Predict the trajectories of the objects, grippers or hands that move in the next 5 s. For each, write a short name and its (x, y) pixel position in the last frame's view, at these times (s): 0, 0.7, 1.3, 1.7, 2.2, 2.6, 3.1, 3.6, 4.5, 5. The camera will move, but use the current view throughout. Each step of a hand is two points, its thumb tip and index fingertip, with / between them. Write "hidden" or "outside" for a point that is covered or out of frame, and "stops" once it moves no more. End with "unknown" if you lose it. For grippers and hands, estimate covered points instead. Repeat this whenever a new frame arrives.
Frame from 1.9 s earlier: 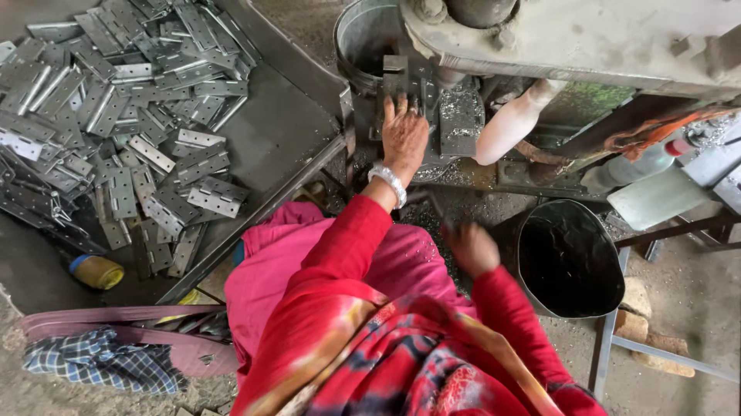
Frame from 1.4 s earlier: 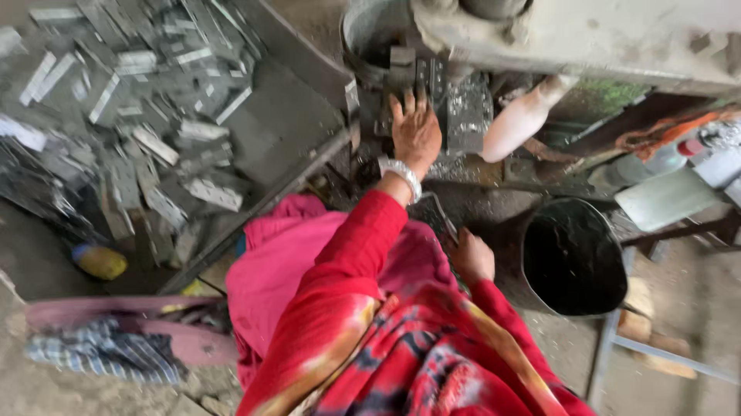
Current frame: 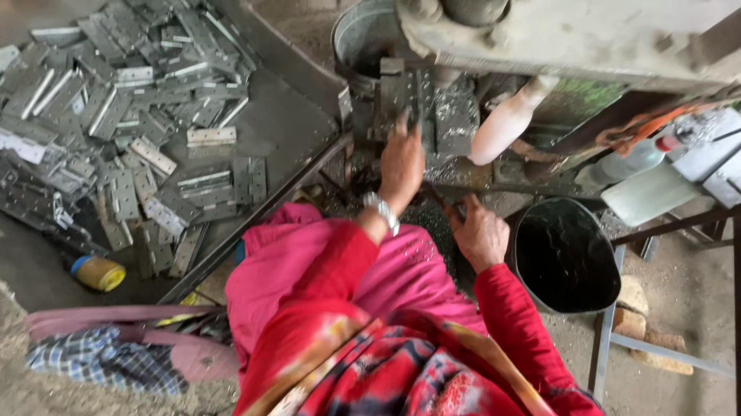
bent metal lever handle: (442, 203) (447, 213) (446, 204) (444, 208) (445, 210) (443, 208) (446, 201) (456, 209) (446, 219) (448, 223)
steel hinge: (415, 98) (425, 87) (422, 89) (425, 93) (421, 93) (419, 87) hidden hidden hidden hidden
steel hinge: (417, 129) (426, 125) (424, 124) (426, 130) (424, 133) (422, 135) (420, 139) (426, 123) (416, 116) (418, 105)
left hand: (424, 142)/(415, 114) (426, 150)/(418, 147) (424, 151)/(415, 149) (424, 146)/(419, 145) (420, 128)/(417, 127) (419, 124)/(417, 116) (415, 170)/(417, 152) (441, 146)/(435, 142) (433, 138)/(417, 124) (429, 134)/(420, 118)
right hand: (448, 210)/(466, 205) (446, 224)/(458, 229) (447, 217)/(466, 225) (449, 225)/(466, 232) (445, 227)/(460, 237) (444, 225)/(463, 236) (461, 188)/(480, 183) (467, 188)/(479, 189) (444, 224)/(463, 229) (445, 227)/(462, 234)

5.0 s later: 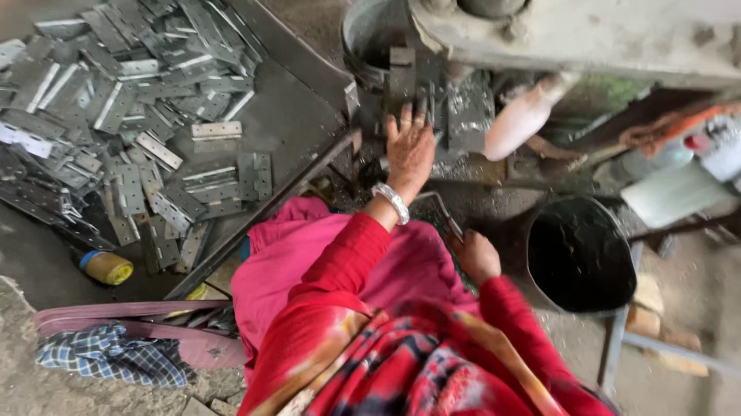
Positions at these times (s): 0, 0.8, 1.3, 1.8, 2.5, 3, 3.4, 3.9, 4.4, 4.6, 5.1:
bent metal lever handle: (449, 221) (442, 214) (459, 216) (460, 209) (444, 203) (447, 218) (451, 226) (449, 222) (446, 217) (447, 225) (454, 195)
steel hinge: (255, 176) (255, 176) (255, 176) (288, 160) (424, 95) (432, 88) (440, 84) (434, 85) (428, 100) (427, 82) hidden
steel hinge: hidden hidden hidden hidden (418, 132) (426, 128) (432, 126) hidden hidden hidden (420, 159)
left hand: (433, 131)/(424, 115) (422, 128)/(416, 109) (343, 162)/(343, 161) (282, 162)/(265, 153) (441, 151)/(420, 129) (428, 152)/(419, 142) (433, 151)/(426, 133) (431, 136)/(428, 124) (425, 132)/(423, 125) (431, 113)/(429, 98) (417, 169)/(421, 161)
right hand: (447, 225)/(463, 232) (447, 232)/(454, 224) (471, 198)/(489, 182) (469, 198)/(480, 195) (455, 203)/(466, 200) (445, 222)/(465, 229) (442, 234)/(458, 245) (445, 233)/(463, 240) (450, 228)/(470, 239) (443, 236)/(460, 243) (462, 179)/(478, 174)

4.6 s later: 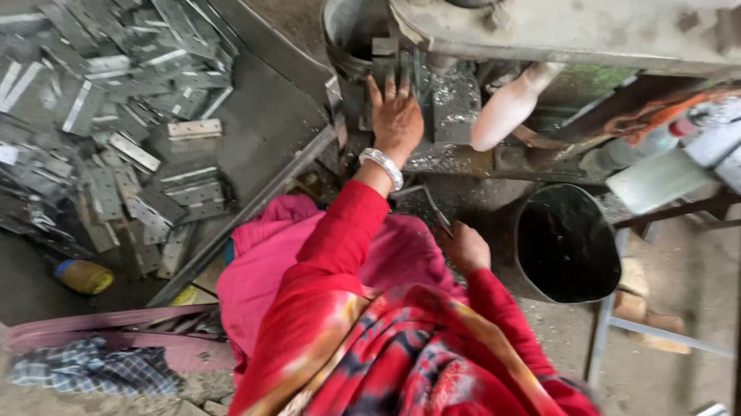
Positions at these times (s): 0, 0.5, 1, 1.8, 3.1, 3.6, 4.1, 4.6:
bent metal lever handle: (440, 216) (444, 186) (440, 191) (440, 204) (440, 210) (455, 209) stops
steel hinge: hidden (408, 151) (407, 135) (408, 113) (414, 79) hidden hidden hidden
steel hinge: hidden hidden hidden hidden hidden hidden (222, 157) (271, 120)
steel hinge: hidden hidden hidden hidden hidden hidden (236, 171) (293, 144)
left hand: (418, 103)/(415, 88) (405, 162)/(410, 153) (413, 155)/(408, 144) (420, 140)/(414, 123) (420, 112)/(414, 99) (339, 171)/(336, 164) (270, 165)/(250, 158) (259, 162)/(252, 160)
right hand: (436, 227)/(453, 233) (451, 170)/(467, 164) (451, 178)/(468, 179) (444, 211)/(463, 214) (445, 218)/(465, 223) (468, 197)/(477, 197) (464, 199)/(477, 197) (460, 202)/(475, 202)

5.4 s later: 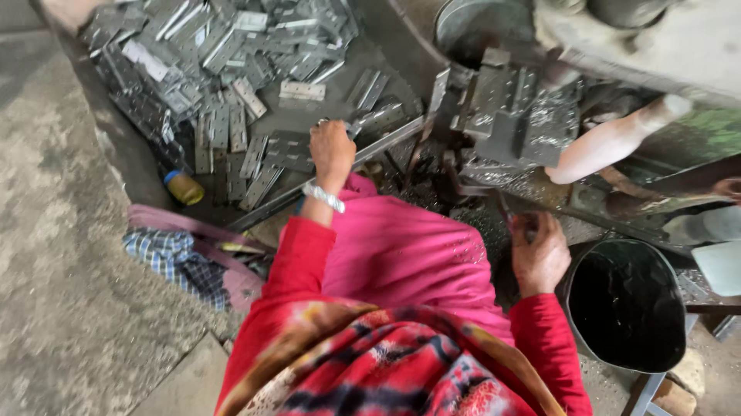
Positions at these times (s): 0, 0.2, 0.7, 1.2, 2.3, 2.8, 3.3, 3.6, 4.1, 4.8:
bent metal lever handle: (506, 214) (519, 234) (516, 210) (508, 213) (494, 236) (492, 235) (512, 205) stops
steel hinge: (345, 127) (445, 164) (506, 150) (510, 102) (505, 102) (504, 94) (514, 95) (516, 83) hidden hidden
steel hinge: hidden hidden hidden hidden hidden hidden (496, 147) (510, 139) (510, 121) (511, 120)
left hand: (343, 133)/(343, 126) (437, 168)/(437, 157) (495, 160)/(507, 149) (502, 151)/(499, 145) (498, 131)/(497, 116) (508, 123)/(505, 109) (502, 159)/(489, 129) (523, 142)/(506, 102) (520, 145)/(519, 136) (519, 152)/(505, 139)
right hand: (513, 216)/(526, 215) (471, 214)/(495, 189) (529, 200)/(568, 171) (508, 223)/(528, 226) (493, 241)/(508, 253) (489, 245)/(502, 260) (529, 195)/(542, 199) (527, 197)/(541, 202) (528, 204)/(538, 208) (513, 214)/(535, 213)

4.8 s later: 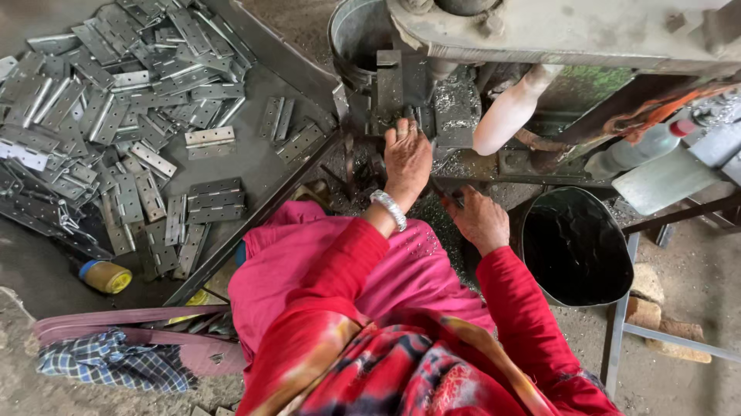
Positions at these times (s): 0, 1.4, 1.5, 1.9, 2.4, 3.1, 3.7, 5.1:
bent metal lever handle: (443, 198) (436, 210) (437, 213) (439, 214) (441, 211) (441, 215) (438, 215) (442, 206)
steel hinge: (415, 118) (403, 112) (409, 123) (410, 116) (408, 114) (410, 100) hidden hidden
steel hinge: (214, 191) (214, 191) (214, 191) (214, 191) (214, 191) (214, 191) (214, 191) (267, 165)
left hand: (431, 144)/(416, 136) (415, 153)/(412, 149) (414, 151)/(412, 149) (412, 145)/(410, 143) (411, 136)/(408, 138) (408, 123)/(406, 119) (410, 133)/(407, 117) (259, 163)/(260, 154)
right hand: (442, 202)/(462, 195) (435, 228)/(451, 235) (440, 217)/(458, 225) (437, 230)/(453, 236) (440, 220)/(459, 226) (438, 226)/(452, 232) (440, 230)/(456, 230) (445, 215)/(462, 212)

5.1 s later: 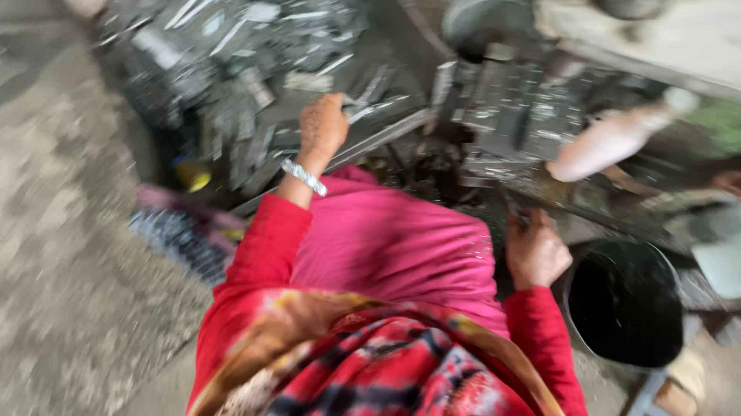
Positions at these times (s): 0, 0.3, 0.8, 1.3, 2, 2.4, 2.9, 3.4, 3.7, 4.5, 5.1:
bent metal lever handle: (511, 206) (505, 207) (503, 210) (503, 208) (502, 204) (498, 211) (501, 211) (513, 198) (512, 206) (507, 198) (495, 226)
steel hinge: (359, 112) (511, 92) (516, 82) (520, 72) (521, 75) (519, 83) (522, 70) hidden hidden hidden hidden
steel hinge: hidden (497, 136) (502, 126) (502, 123) hidden hidden hidden (498, 135) (518, 114) (501, 127) (506, 107)
left hand: (344, 112)/(347, 104) (486, 118)/(494, 91) (499, 155)/(493, 154) (493, 150)/(491, 135) (498, 139)/(495, 139) (498, 124)/(495, 126) (507, 113)/(511, 94) (482, 163)/(492, 147) (523, 132)/(536, 116) (501, 153)/(495, 138) (515, 137)/(506, 113)
right hand: (511, 216)/(530, 217) (505, 217)/(525, 218) (493, 219)/(513, 215) (496, 217)/(516, 217) (499, 227)/(519, 239) (499, 229)/(516, 243) (502, 231)/(518, 242) (535, 190)/(549, 190) (531, 191)/(540, 191) (518, 195)/(541, 191) (493, 239)/(506, 249)

